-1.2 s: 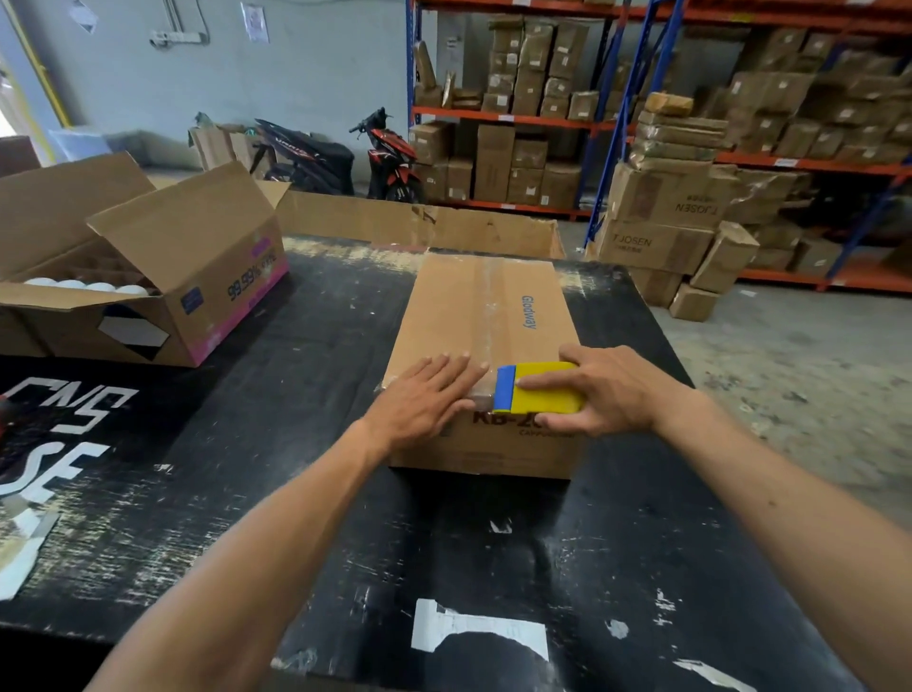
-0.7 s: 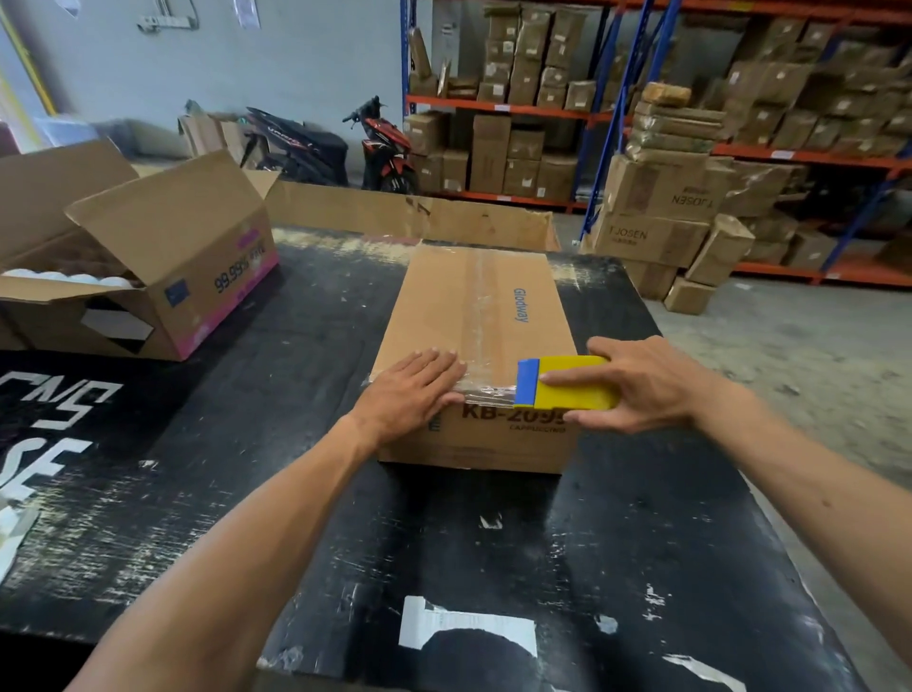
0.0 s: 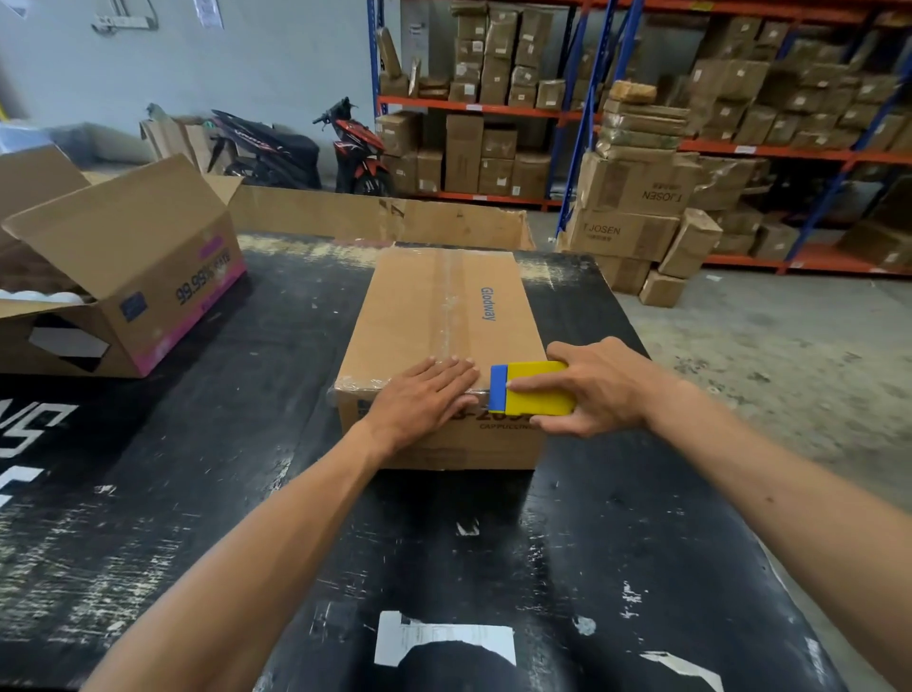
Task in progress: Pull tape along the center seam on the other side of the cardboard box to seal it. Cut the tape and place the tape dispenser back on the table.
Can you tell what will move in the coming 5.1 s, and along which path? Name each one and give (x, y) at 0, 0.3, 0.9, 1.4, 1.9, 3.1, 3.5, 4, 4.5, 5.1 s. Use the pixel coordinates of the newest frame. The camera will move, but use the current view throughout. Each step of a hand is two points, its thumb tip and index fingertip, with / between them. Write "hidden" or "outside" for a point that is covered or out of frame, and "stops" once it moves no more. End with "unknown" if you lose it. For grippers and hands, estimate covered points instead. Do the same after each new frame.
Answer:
sealed brown Glodway cardboard box: (445, 348) (445, 348) (445, 348) (445, 348) (445, 348) (445, 348) (445, 348) (398, 365) (397, 376) (402, 387)
yellow and blue tape dispenser: (536, 388) (530, 392) (568, 400) (578, 401) (567, 400) (584, 384) (586, 366) (582, 368) (532, 356) (523, 387)
left hand: (469, 395)/(470, 366) (457, 397)/(462, 368) (500, 406)/(478, 365) (485, 406)/(487, 369) (487, 392)/(489, 367) (529, 398)/(528, 383) (535, 399)/(527, 395) (469, 415)/(469, 389) (423, 392)/(399, 330) (381, 410)/(398, 365)
right hand: (530, 421)/(506, 384) (529, 430)/(506, 385) (566, 435)/(542, 397) (583, 440)/(554, 394) (575, 435)/(559, 406) (587, 428)/(586, 404) (570, 391)/(564, 360) (564, 367)/(565, 337) (517, 336)/(521, 315) (519, 352)/(512, 340)

